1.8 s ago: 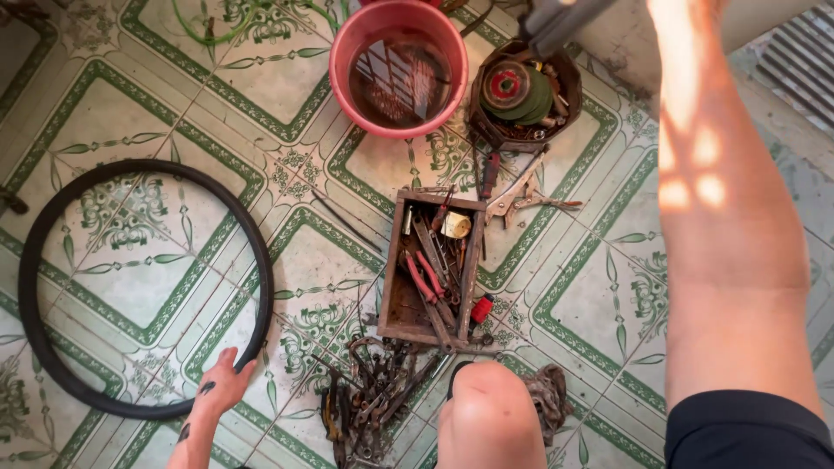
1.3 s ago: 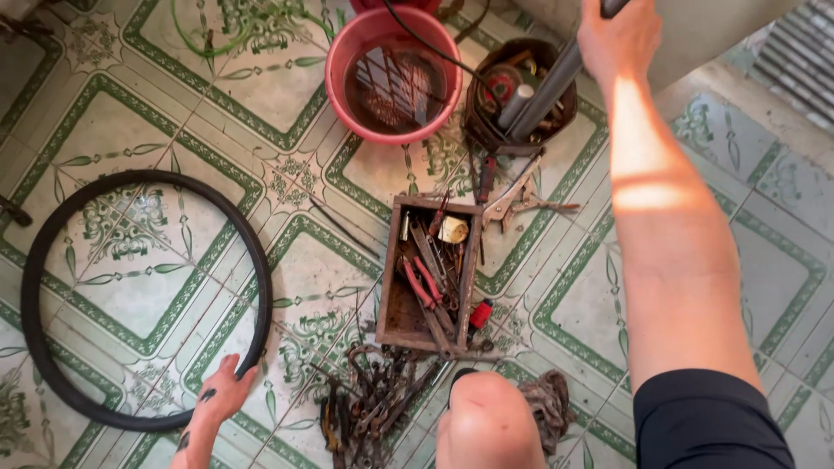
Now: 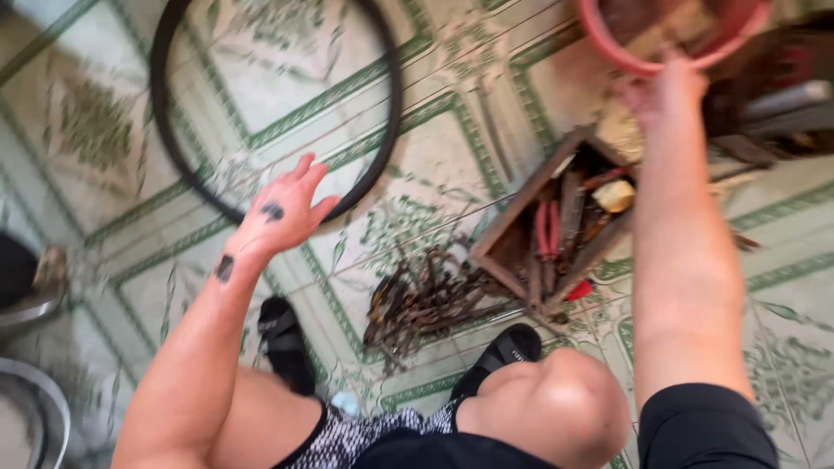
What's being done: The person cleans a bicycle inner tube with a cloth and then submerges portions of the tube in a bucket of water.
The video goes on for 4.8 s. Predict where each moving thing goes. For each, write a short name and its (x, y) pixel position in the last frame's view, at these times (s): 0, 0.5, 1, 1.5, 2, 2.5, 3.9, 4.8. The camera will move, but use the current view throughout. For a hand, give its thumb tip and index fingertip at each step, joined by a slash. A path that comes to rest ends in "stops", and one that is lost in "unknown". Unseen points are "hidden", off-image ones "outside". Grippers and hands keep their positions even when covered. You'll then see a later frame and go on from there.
pink plastic bucket: (671, 20) (655, 72) (590, 58) (580, 14) (668, 44) outside outside outside
left hand: (330, 199)/(316, 172) (327, 184)/(313, 153) (349, 188)/(339, 152) (349, 204)/(346, 167) (358, 206)/(356, 167) (361, 209)/(354, 170) (472, 198)/(469, 159) (347, 307)/(342, 260)
right hand: (674, 40)/(672, 51) (667, 72)/(656, 67) (625, 31)/(634, 35) (591, 71)/(592, 66) (715, 105)/(708, 104) (804, 301)/(810, 296) outside (678, 289)/(675, 295)

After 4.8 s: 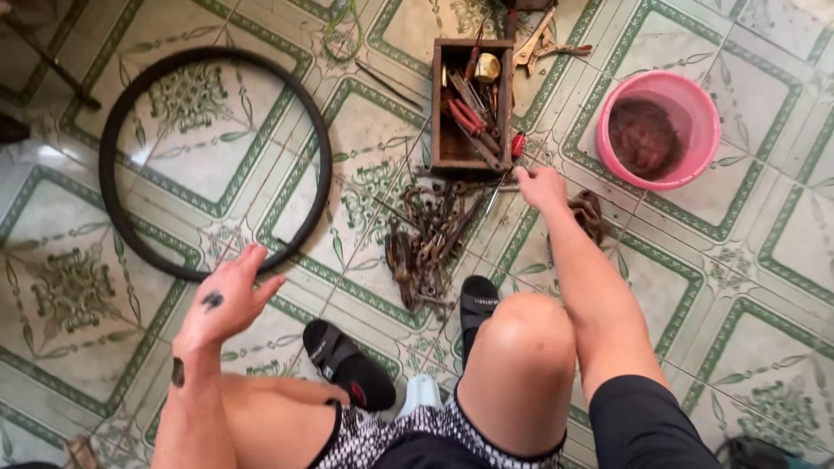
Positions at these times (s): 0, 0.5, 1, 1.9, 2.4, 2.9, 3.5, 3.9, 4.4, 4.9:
black bicycle inner tube: (325, 176) (325, 176) (325, 176) (325, 176) (325, 176) (325, 176) (309, 205) (282, 128) (200, 123) (569, 18)
pink plastic bucket: (658, 130) (658, 130) (658, 130) (632, 157) (613, 144) (597, 178) (603, 224) stops
left hand: (280, 274)/(263, 247) (303, 222)/(289, 201) (322, 219)/(310, 196) (326, 224)/(310, 206) (264, 259)/(242, 244) (260, 258)/(250, 241) (264, 272)/(257, 256) (270, 197)/(255, 198) outside outside
right hand: (519, 170)/(527, 180) (499, 144)/(511, 158) (540, 177)/(560, 171) (614, 187)/(606, 193) (604, 191)/(604, 195) (581, 223)/(577, 228) (541, 276)/(542, 272) (583, 335)/(585, 323) (615, 433)/(615, 431) (634, 420)/(634, 408)

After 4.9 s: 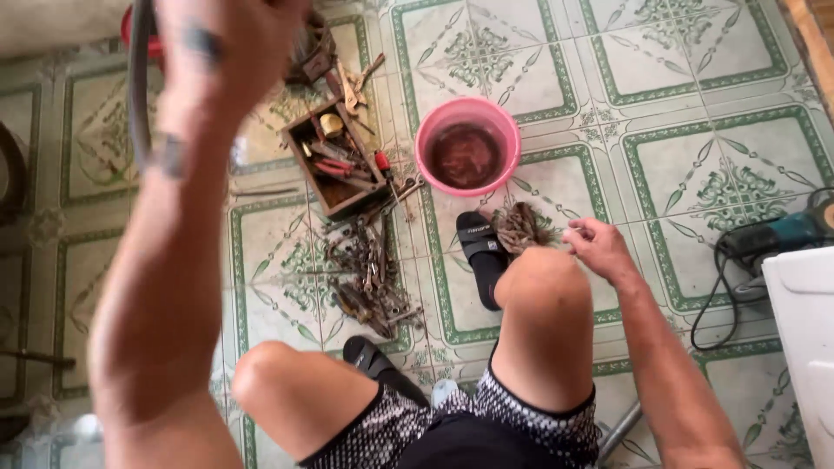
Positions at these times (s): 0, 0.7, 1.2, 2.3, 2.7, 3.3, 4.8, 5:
black bicycle inner tube: (138, 85) (488, 148) (453, 154) (455, 132) (455, 132) (455, 132) (455, 190) (454, 194)
pink plastic bucket: (468, 147) (468, 147) (468, 147) (468, 147) (468, 147) (445, 113) (451, 178) (451, 178)
left hand: outside/(283, 10) (451, 140)/(449, 135) (423, 164)/(419, 133) (300, 194)/(278, 176) (318, 162)/(302, 142) (315, 167)/(306, 151) (382, 169)/(361, 165) (393, 169)/(384, 159)
right hand: (567, 234)/(567, 226) (545, 209)/(550, 199) (489, 193)/(492, 187) (562, 109)/(562, 104) (471, 131)/(474, 136) (461, 151)/(462, 155) (521, 165)/(524, 169) (521, 175)/(526, 176)

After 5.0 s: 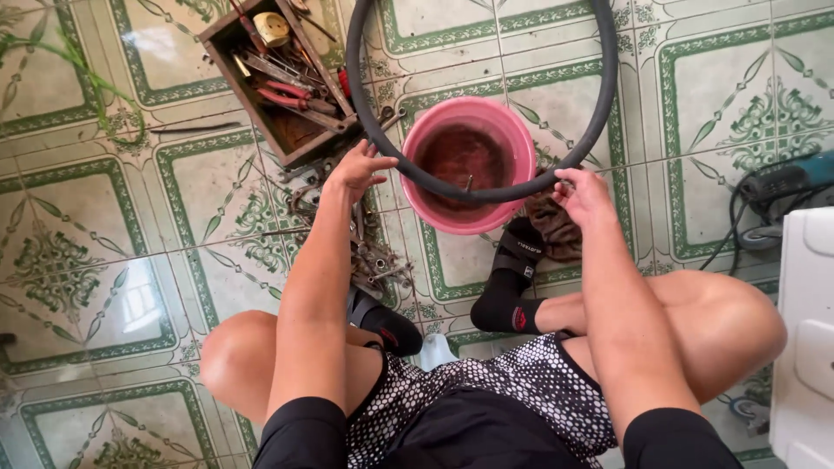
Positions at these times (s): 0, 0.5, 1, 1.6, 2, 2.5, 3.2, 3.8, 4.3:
black bicycle inner tube: (472, 195) (477, 203) (468, 201) (463, 195) (462, 193) (466, 202) (460, 206) stops
left hand: (394, 163)/(380, 136) (407, 162)/(399, 142) (412, 175)/(399, 166) (419, 172)/(407, 171) (423, 173)/(412, 169) (423, 178)/(414, 165) (422, 179)/(407, 144) (418, 173)/(393, 152) (421, 173)/(396, 158)
right hand: (559, 171)/(563, 171) (560, 160)/(572, 144) (548, 160)/(567, 154) (534, 142)/(552, 139) (516, 144)/(535, 136) (507, 154)/(529, 136) (504, 170)/(528, 124) (501, 181)/(531, 124) (502, 174)/(533, 125)

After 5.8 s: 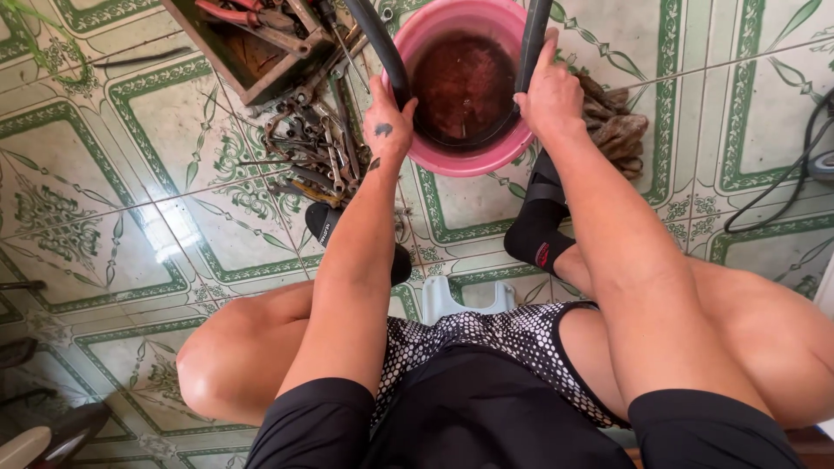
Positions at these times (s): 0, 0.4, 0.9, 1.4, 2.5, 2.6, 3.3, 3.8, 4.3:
left hand: (414, 102)/(379, 80) (415, 101)/(382, 83) (414, 102)/(383, 82) (414, 103)/(381, 83) (418, 106)/(385, 84) (418, 105)/(384, 84) (418, 105)/(386, 84) (417, 103)/(385, 83) (417, 81)/(372, 56)
right hand: (518, 99)/(561, 26) (519, 99)/(563, 24) (519, 101)/(563, 28) (519, 103)/(561, 30) (520, 103)/(561, 30) (520, 103)/(562, 30) (520, 102)/(562, 30) (519, 101)/(562, 29) (527, 77)/(552, 40)

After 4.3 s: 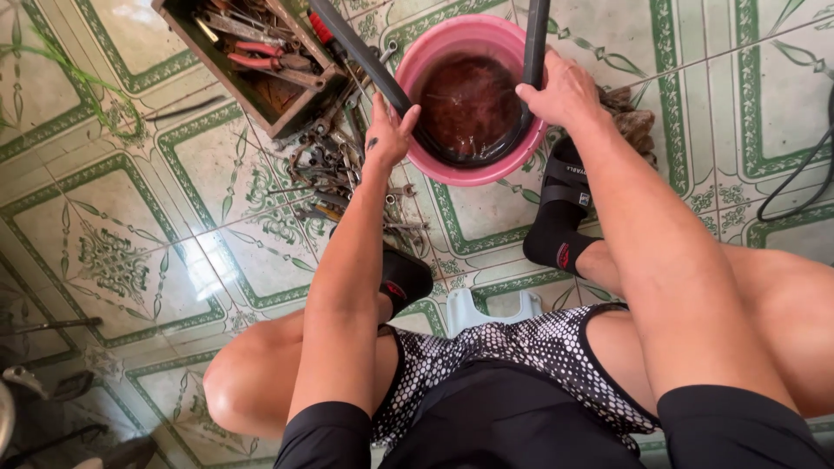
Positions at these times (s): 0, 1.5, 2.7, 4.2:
black bicycle inner tube: (469, 160) (464, 153) (454, 110) (458, 162)
left hand: (419, 111)/(377, 93) (408, 128)/(393, 125) (393, 107)/(393, 106) (416, 140)/(388, 127)
right hand: (520, 96)/(541, 61) (547, 65)/(562, 54) (517, 88)/(517, 106) (525, 100)/(547, 46)

